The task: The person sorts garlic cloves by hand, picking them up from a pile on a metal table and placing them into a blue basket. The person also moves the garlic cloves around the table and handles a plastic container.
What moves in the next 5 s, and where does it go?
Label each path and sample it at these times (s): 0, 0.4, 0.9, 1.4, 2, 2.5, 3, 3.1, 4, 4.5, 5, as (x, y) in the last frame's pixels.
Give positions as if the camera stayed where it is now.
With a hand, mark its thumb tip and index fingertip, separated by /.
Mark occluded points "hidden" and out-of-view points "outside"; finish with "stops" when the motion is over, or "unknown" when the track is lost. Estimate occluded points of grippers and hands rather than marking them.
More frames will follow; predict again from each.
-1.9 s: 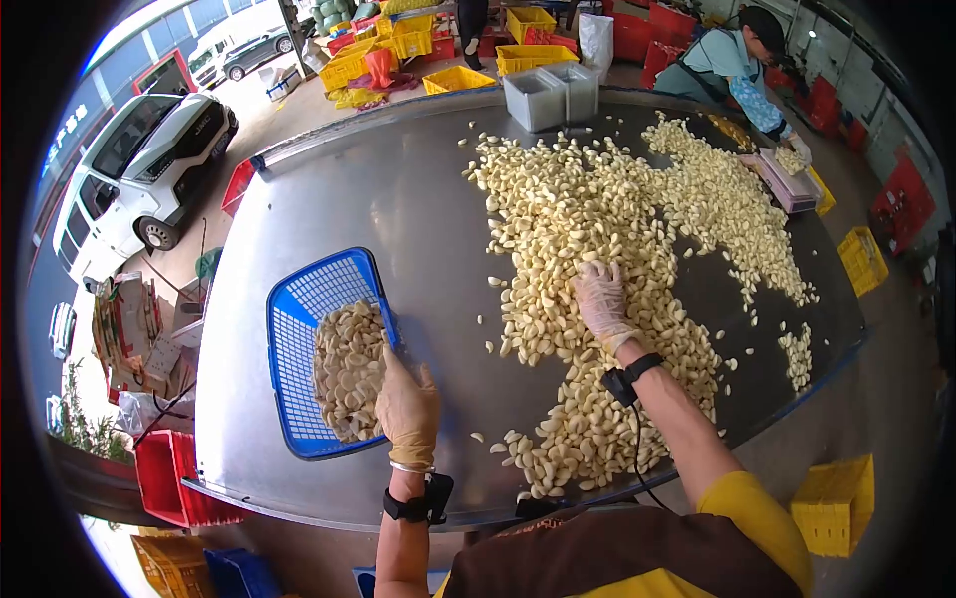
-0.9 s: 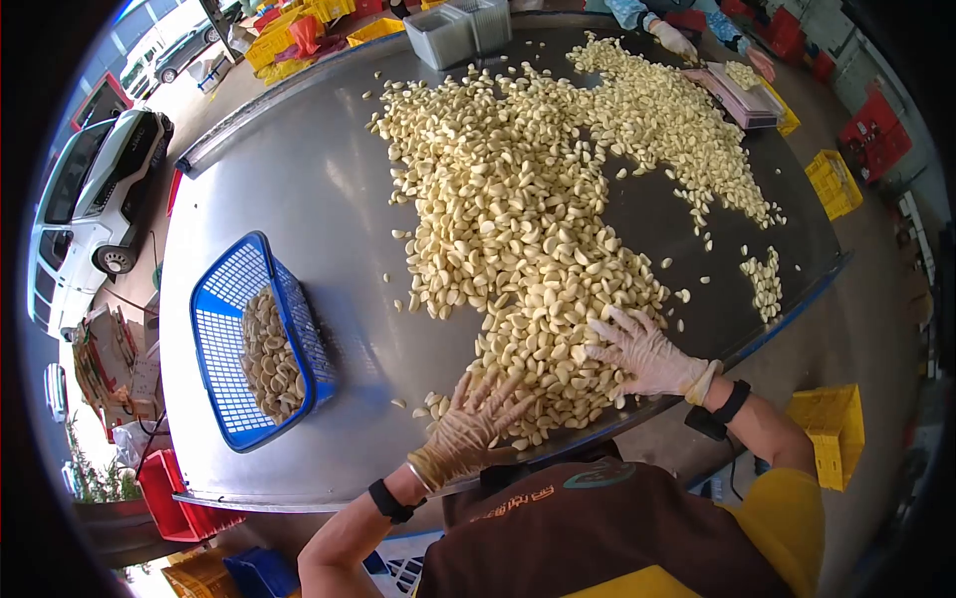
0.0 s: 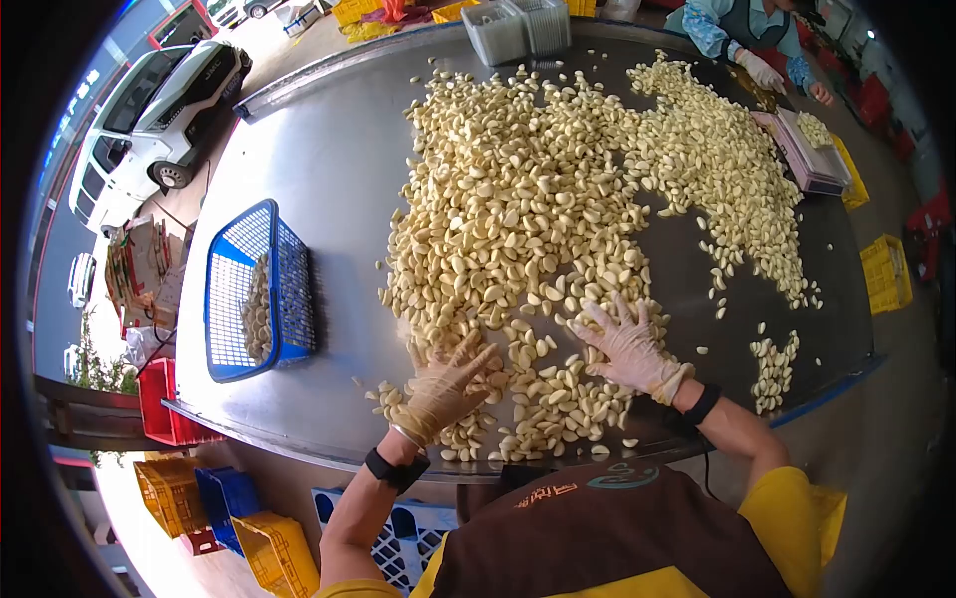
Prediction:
large pile of peeled garlic cloves: (515, 247) (495, 265) (506, 269) (506, 269) (494, 276) (507, 269) (507, 269) (507, 269) (518, 267) (530, 264) (530, 264)
handful of garlic cloves: hidden hidden hidden (481, 415) (360, 441) (386, 429) (465, 369) (459, 366) (486, 399) (493, 398) (508, 395)
left hand: (488, 396)/(496, 347) (411, 427)/(380, 397) (481, 420)/(470, 389) (466, 398)/(491, 391) (363, 427)/(359, 419) (392, 418)/(394, 410) (483, 373)/(482, 345) (473, 362)/(475, 347) (503, 404)/(493, 402) (503, 395)/(498, 396) (512, 385)/(529, 390)
right hand: (592, 376)/(572, 334) (591, 418)/(572, 399) (552, 293)/(546, 284) (496, 372)/(484, 345) (481, 432)/(444, 417) (629, 360)/(601, 346) (558, 332)/(540, 322) (539, 303)/(536, 297) (625, 431)/(595, 403) (636, 283)/(640, 274) (571, 398)/(562, 388)

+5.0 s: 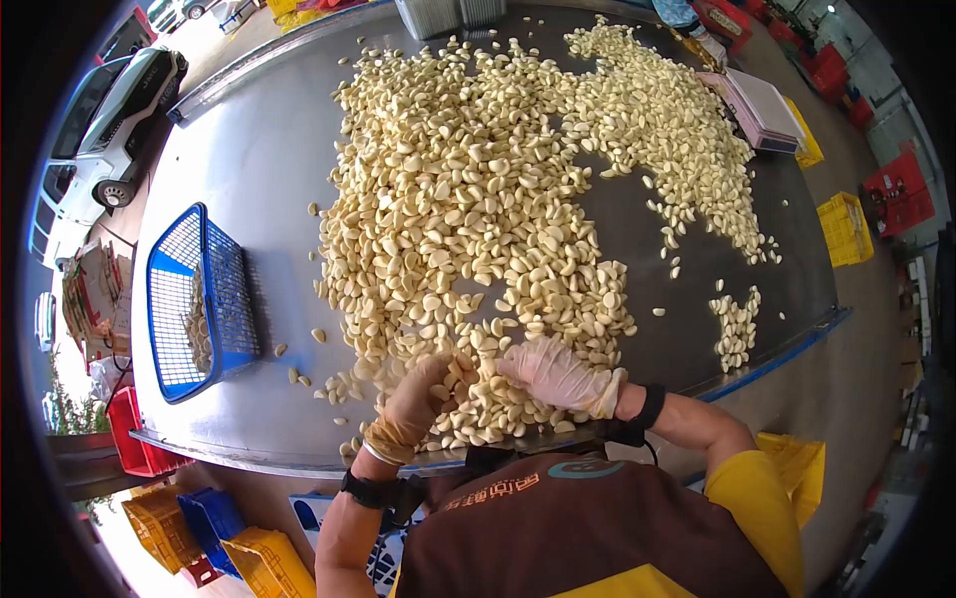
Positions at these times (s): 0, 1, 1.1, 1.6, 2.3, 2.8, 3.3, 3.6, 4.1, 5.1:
large pile of peeled garlic cloves: (466, 239) (466, 239) (466, 239) (466, 239) (466, 239) (444, 236) (437, 230) (429, 216) stops
handful of garlic cloves: (448, 380) (479, 392) (476, 392) (461, 399) (383, 411) (275, 340) (270, 342) (278, 344) (315, 332) (319, 333)
left hand: (451, 369)/(470, 373) (491, 379)/(507, 375) (484, 378)/(502, 372) (464, 374)/(483, 371) (377, 380)/(395, 376) (256, 333)/(261, 321) (251, 334)/(257, 323) (260, 336)/(263, 325) (297, 324)/(302, 312) (301, 319)/(310, 306)
right hand: (518, 376)/(506, 365) (558, 317)/(554, 303) (554, 337)/(552, 322) (541, 328)/(544, 321) (388, 313)/(370, 283) (427, 381)/(393, 366) (402, 391)/(361, 360) (307, 285)/(292, 283) (321, 251)/(312, 220) (315, 309)/(309, 299)

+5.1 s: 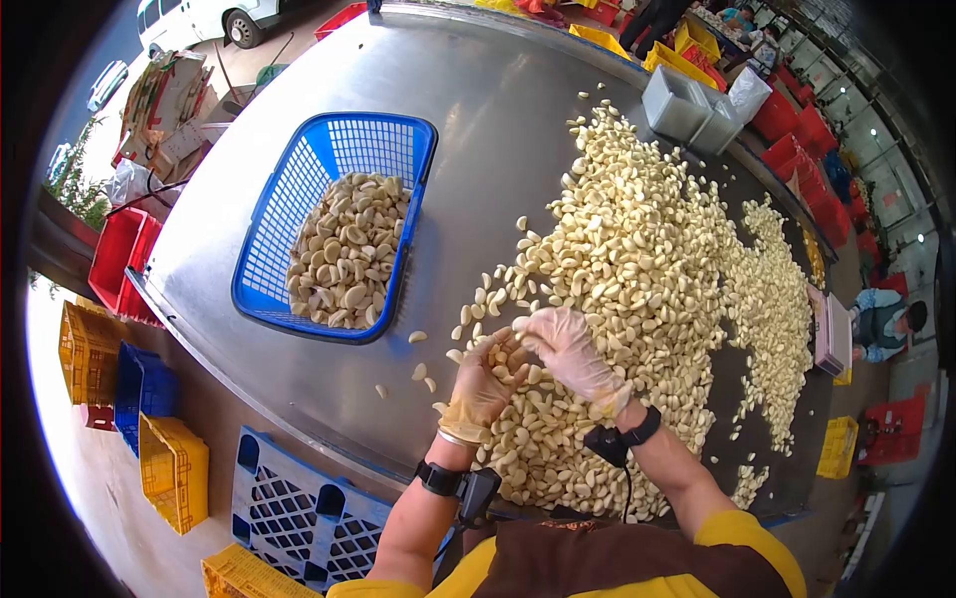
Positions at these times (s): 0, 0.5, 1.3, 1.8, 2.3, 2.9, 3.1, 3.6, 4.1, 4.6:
handful of garlic cloves: (505, 360) (508, 358) (498, 352) (500, 358) (496, 353) (487, 344) (493, 344) (512, 354) (330, 242) hidden
left hand: (493, 335)/(507, 329) (495, 337)/(513, 332) (486, 335)/(499, 328) (485, 333)/(500, 328) (482, 332)/(496, 325) (469, 331)/(483, 318) (473, 330)/(487, 318) (499, 332)/(516, 332) (347, 235)/(297, 188) (587, 464)/(570, 459)
right hand: (525, 340)/(523, 327) (554, 294)/(554, 285) (561, 279)/(557, 259) (516, 347)/(506, 331) (508, 337)/(500, 312) (526, 414)/(517, 372) (577, 397)/(583, 349) (566, 249)/(566, 243) (612, 372)/(610, 351) (593, 464)/(587, 452)

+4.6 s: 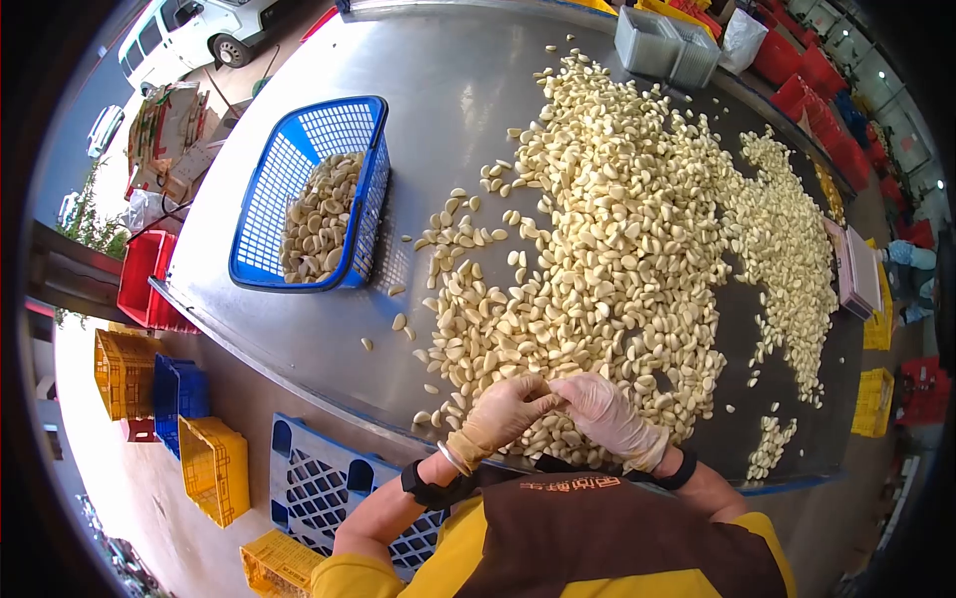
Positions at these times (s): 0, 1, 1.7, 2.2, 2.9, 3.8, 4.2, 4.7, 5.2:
large pile of peeled garlic cloves: (597, 262) (597, 262) (597, 262) (603, 279) (597, 272) (597, 262) (595, 258) (598, 274) (603, 288)
handful of garlic cloves: hidden hidden (463, 331) (478, 403) (500, 382) (439, 410) (463, 417) (463, 412) (447, 408)
left hand: (559, 403)/(544, 399) (394, 304)/(391, 296) (446, 303)/(485, 313) (495, 419)/(495, 407) (525, 388)/(518, 387) (445, 392)/(459, 396) (479, 404)/(475, 399) (476, 403)/(468, 399) (461, 395)/(452, 393)
right hand: (568, 405)/(555, 389) (543, 317)/(537, 308) (486, 309)/(482, 301) (548, 422)/(519, 396) (576, 348)/(563, 319) (484, 376)/(458, 357) (562, 301)/(569, 256) (597, 458)/(570, 444) (664, 478)/(636, 466)

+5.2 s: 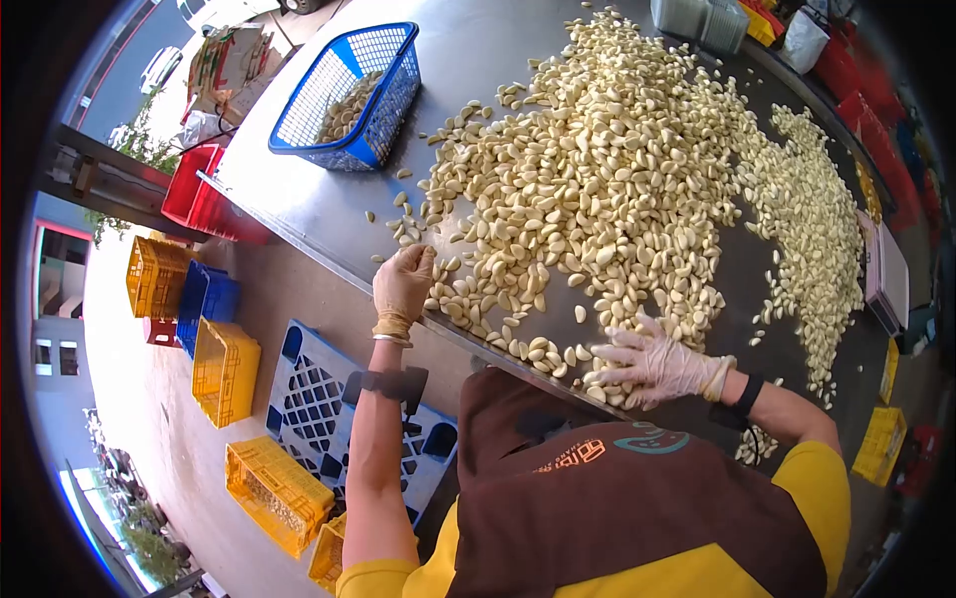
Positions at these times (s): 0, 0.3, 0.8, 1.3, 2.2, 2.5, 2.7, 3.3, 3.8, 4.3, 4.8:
large pile of peeled garlic cloves: (595, 194) (592, 188) (605, 204) (601, 200) (601, 200) (601, 200) (601, 200) (601, 200) (618, 187) (608, 177) (601, 173)
handful of garlic cloves: (417, 265) (415, 264) (417, 265) (501, 276) (554, 269) (562, 320) (552, 329) (593, 334) (594, 171) (540, 188) (576, 207)
left hand: (430, 252)/(425, 254) (430, 252)/(425, 252) (434, 253)/(428, 255) (517, 255)/(526, 266) (572, 255)/(572, 264) (552, 293)/(577, 304) (545, 299)/(563, 312) (592, 298)/(607, 313) (571, 147)/(592, 143) (518, 172)/(527, 162) (569, 184)/(583, 183)
right hand: (630, 403)/(599, 376) (586, 264)/(572, 227) (638, 414)/(611, 403) (613, 303)/(614, 289) (598, 300)/(611, 290) (604, 309)/(602, 293) (599, 350)/(598, 340) (625, 326)/(614, 310) (642, 415)/(619, 385) (642, 274)/(643, 236) (653, 273)/(660, 261)

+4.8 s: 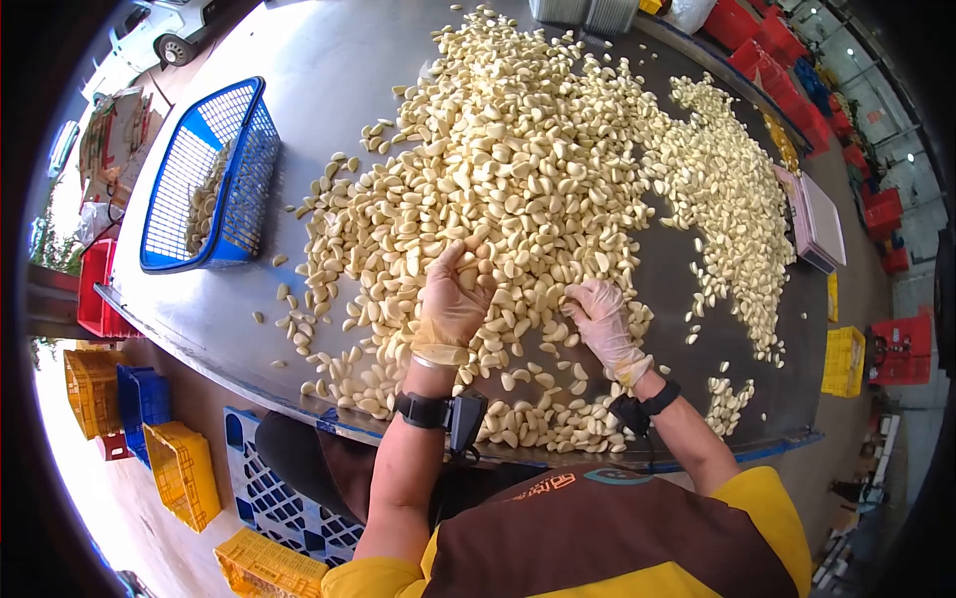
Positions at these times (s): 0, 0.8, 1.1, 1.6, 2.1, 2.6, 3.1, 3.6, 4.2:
handful of garlic cloves: (469, 268) (410, 258) (413, 262) (437, 261) (452, 264) (465, 266) (486, 273) (510, 287) (415, 261)
left hand: (455, 243)/(471, 239) (384, 244)/(392, 230) (385, 244)/(393, 229) (409, 247)/(421, 233) (430, 240)/(443, 232) (446, 245)/(461, 240) (468, 250)/(485, 248) (501, 265)/(521, 265) (393, 243)/(400, 227)
right hand: (569, 310)/(574, 296) (545, 433)/(512, 407) (598, 322)/(583, 299) (587, 403)/(552, 384) (555, 258)/(560, 201) (594, 335)/(577, 297) (590, 287)/(584, 277) (573, 240)/(579, 238) (543, 400)/(505, 372)

